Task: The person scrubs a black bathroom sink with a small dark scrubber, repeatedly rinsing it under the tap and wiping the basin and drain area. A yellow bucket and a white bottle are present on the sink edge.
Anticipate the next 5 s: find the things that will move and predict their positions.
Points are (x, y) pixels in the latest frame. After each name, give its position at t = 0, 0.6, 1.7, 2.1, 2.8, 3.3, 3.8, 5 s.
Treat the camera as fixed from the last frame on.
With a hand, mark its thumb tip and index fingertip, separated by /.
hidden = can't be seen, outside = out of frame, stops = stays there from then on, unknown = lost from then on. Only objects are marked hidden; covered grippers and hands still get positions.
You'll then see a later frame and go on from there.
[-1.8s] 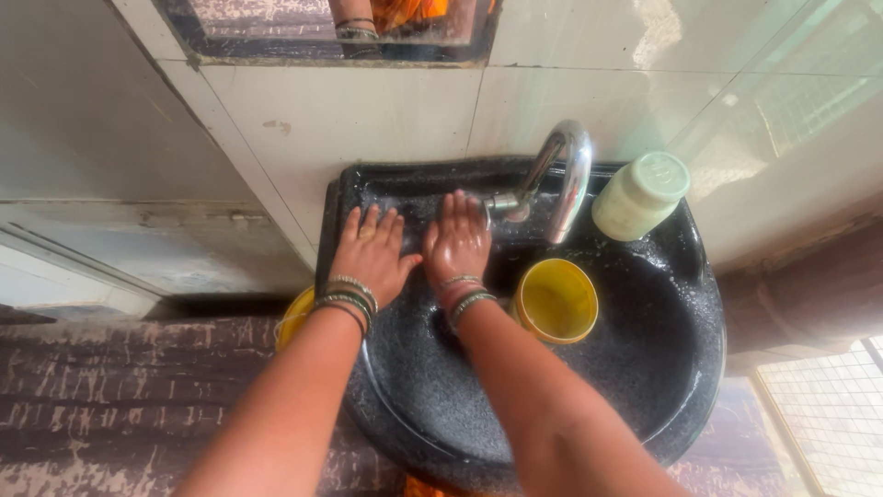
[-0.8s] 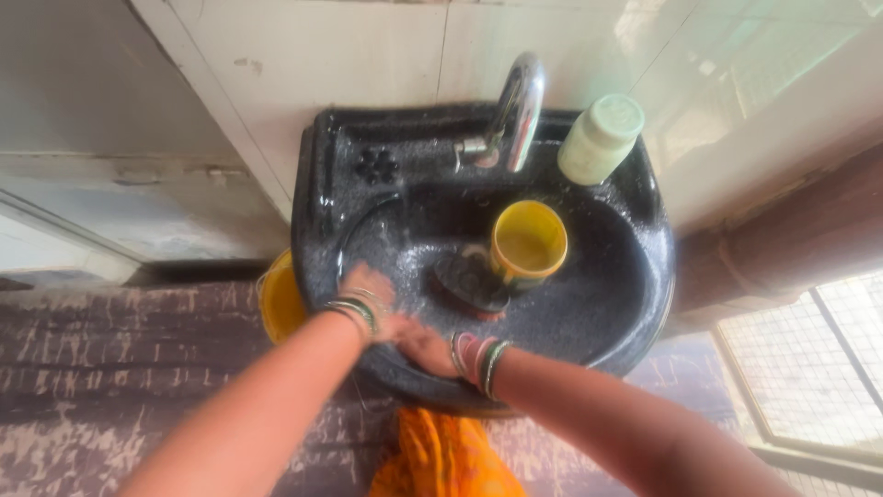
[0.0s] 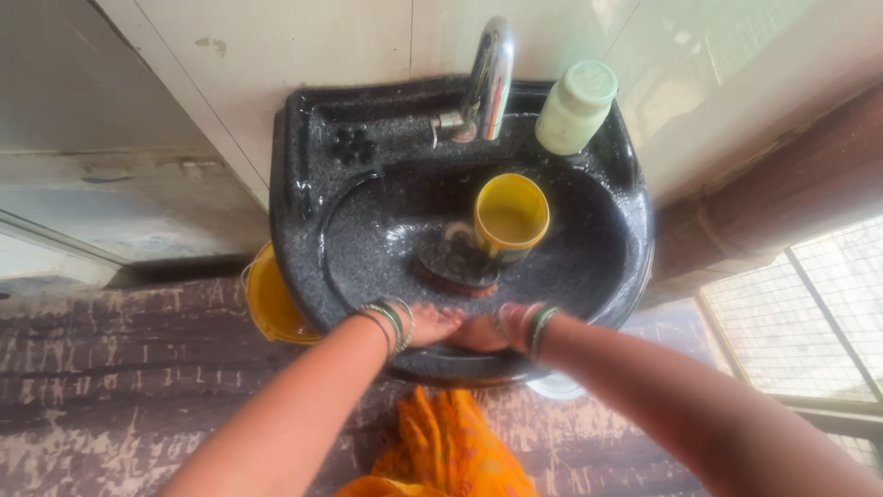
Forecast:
dark scrubber with orange bristles: (458, 268) (440, 263) (395, 304) (389, 297) (425, 291) (431, 250) (404, 255) (376, 140)
left hand: (460, 316)/(427, 320) (403, 253)/(377, 207) (393, 236)/(352, 199) (387, 230)/(358, 199) (383, 227)/(350, 191) (381, 223)/(334, 186) (382, 221)/(333, 184) (355, 196)/(309, 170)
right hand: (448, 327)/(439, 315) (424, 282)/(410, 249) (397, 317)/(390, 276) (356, 275)/(358, 265) (421, 310)/(418, 264) (404, 274)/(415, 225) (389, 268)/(402, 229) (366, 170)/(378, 120)

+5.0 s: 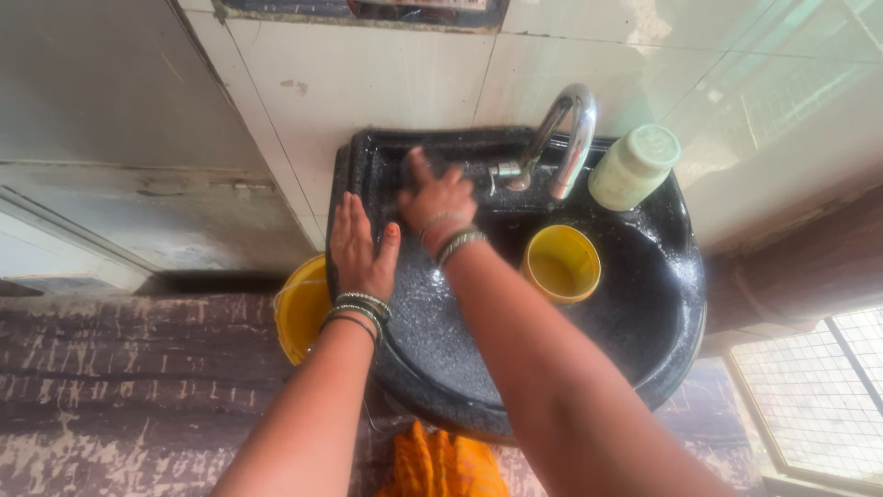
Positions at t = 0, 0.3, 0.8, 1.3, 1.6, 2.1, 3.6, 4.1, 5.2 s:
dark scrubber with orange bristles: (422, 174) (433, 177) (406, 196) (384, 143) (393, 173) (400, 154) (401, 193) (443, 165) (396, 214)
left hand: (395, 225)/(351, 195) (400, 227)/(354, 194) (395, 224)/(352, 194) (348, 189)/(340, 180) (354, 188)/(338, 176) (346, 186)/(340, 177) (364, 186)/(346, 173) stops
right hand: (405, 200)/(421, 154) (396, 202)/(414, 152) (397, 211)/(407, 160) (351, 180)/(351, 142) (359, 180)/(393, 148) (372, 191)/(374, 153) (398, 213)/(407, 160) (404, 202)/(417, 152) (386, 229)/(391, 174)

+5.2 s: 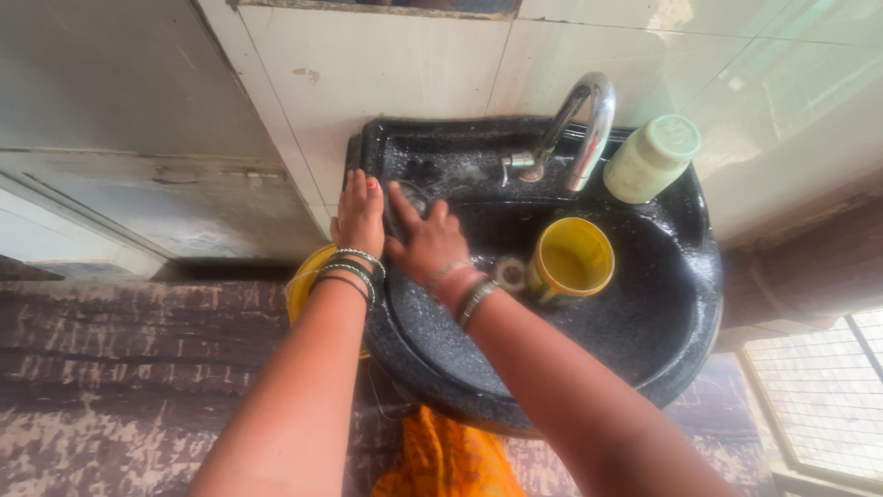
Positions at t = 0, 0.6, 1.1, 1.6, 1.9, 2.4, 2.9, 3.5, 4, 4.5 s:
dark scrubber with orange bristles: (407, 210) (428, 195) (405, 248) (403, 255) (401, 240) (400, 268) (412, 300) (436, 306) (471, 321) (480, 329)
left hand: (374, 182)/(359, 170) (374, 181)/(356, 170) (381, 185)/(355, 176) (376, 196)/(353, 183) (372, 204)/(350, 188) (376, 207)/(354, 192) (394, 214)/(356, 193) (412, 234)/(364, 196) (427, 248)/(390, 202) (423, 268)/(415, 233)
right hand: (396, 225)/(402, 169) (407, 233)/(427, 182) (384, 260)/(393, 205) (378, 272)/(386, 219) (375, 261)/(392, 208) (379, 284)/(395, 231) (399, 286)/(408, 254) (418, 298)/(435, 278) (468, 351)/(460, 331) (472, 348)/(482, 344)

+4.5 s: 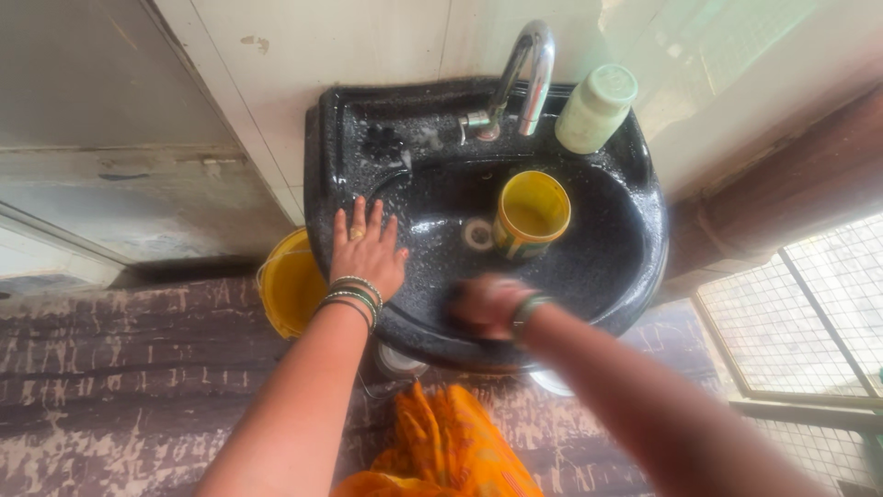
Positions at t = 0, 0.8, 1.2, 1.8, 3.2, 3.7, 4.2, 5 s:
small yellow bucket with green label: (531, 215) (531, 215) (531, 215) (531, 215) (523, 222) (521, 275) (503, 231) (403, 121)
dark scrubber with orange bristles: (466, 302) (455, 295) (421, 283) (438, 292) (567, 284) (560, 179) (563, 175) (545, 168)
left hand: (404, 249)/(390, 216) (412, 254)/(387, 219) (413, 250)/(386, 215) (414, 252)/(387, 220) (501, 241)/(502, 245) (487, 286)/(489, 292) (478, 249)/(472, 259) (415, 150)/(404, 120)
right hand: (461, 321)/(470, 316) (453, 311)/(451, 275) (412, 319)/(393, 292) (447, 311)/(449, 282) (551, 295)/(534, 271) (552, 206)/(544, 159) (556, 199)/(549, 159) (554, 200)/(533, 151)

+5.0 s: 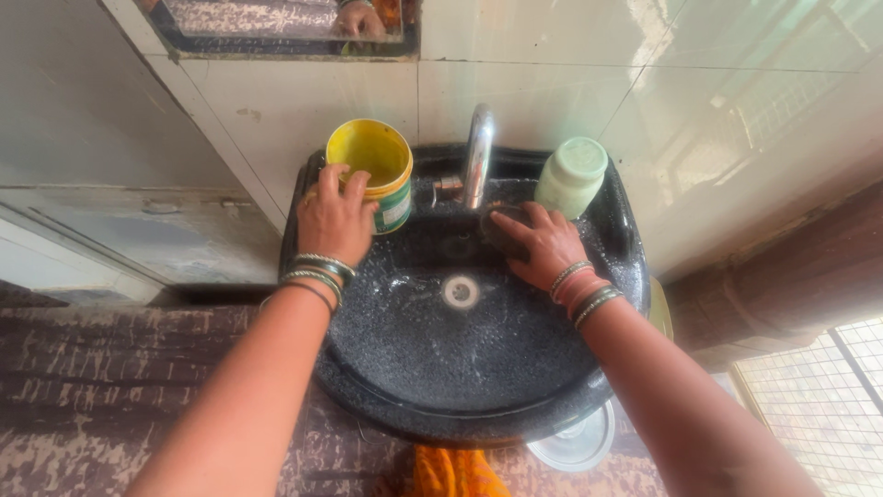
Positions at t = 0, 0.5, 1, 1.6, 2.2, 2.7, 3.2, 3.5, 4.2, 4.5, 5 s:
dark scrubber with orange bristles: (508, 229) (483, 232) (506, 230) (473, 232) (500, 230) (469, 231) (484, 233) (469, 228) (481, 229) (511, 222) (496, 215)
left hand: (372, 204)/(363, 176) (417, 275)/(431, 233) (425, 247)/(436, 213) (423, 245)/(437, 214) (424, 247)/(444, 211) (422, 249)/(438, 212) (420, 249)/(437, 212) (422, 246)/(436, 212) (419, 241)/(434, 207) (426, 243)/(433, 213) (427, 246)/(436, 215)
right hand: (516, 261)/(495, 213) (485, 258)/(466, 216) (491, 256)/(476, 211) (490, 262)/(467, 220) (484, 253)/(476, 216) (487, 260)/(467, 221) (486, 257)/(467, 221) (480, 255)/(463, 214) (475, 257)/(474, 223) (484, 250)/(488, 199) (476, 238)/(499, 201)

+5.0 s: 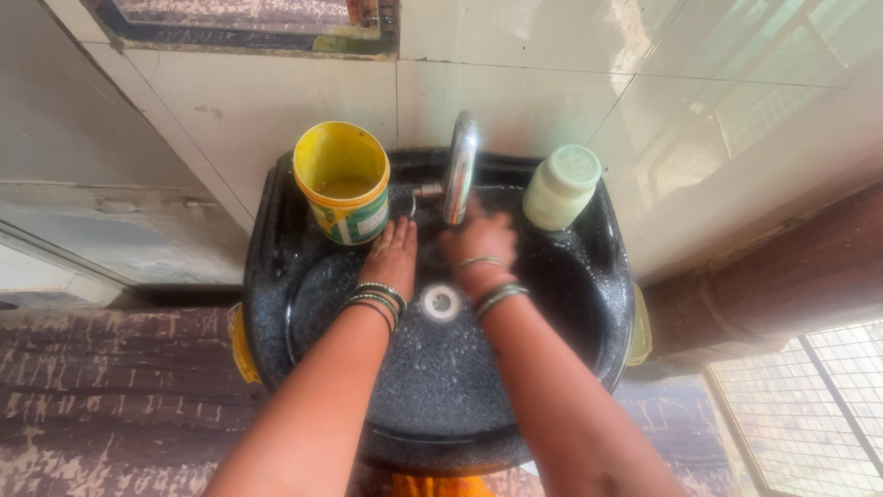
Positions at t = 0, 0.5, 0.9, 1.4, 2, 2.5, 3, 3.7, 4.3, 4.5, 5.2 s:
dark scrubber with orange bristles: (472, 221) (474, 224) (476, 228) (478, 229) (459, 240) (446, 242) (449, 254) (446, 255) (463, 302) (450, 289) (472, 288)
left hand: (400, 252)/(410, 219) (403, 248)/(410, 218) (407, 251)/(414, 221) (407, 247)/(414, 216) (398, 257)/(411, 217) (387, 274)/(407, 227) (381, 295)/(396, 252) (383, 313)/(384, 269) (417, 363)/(396, 295) stops
right hand: (451, 245)/(475, 206) (448, 236)/(471, 184) (446, 240)/(474, 199) (452, 243)/(475, 196) (443, 256)/(460, 212) (464, 297)/(430, 268) (481, 284)/(436, 270) (468, 290)/(431, 269) (464, 341)/(447, 290) (455, 326)/(444, 271) (470, 322)/(448, 271)

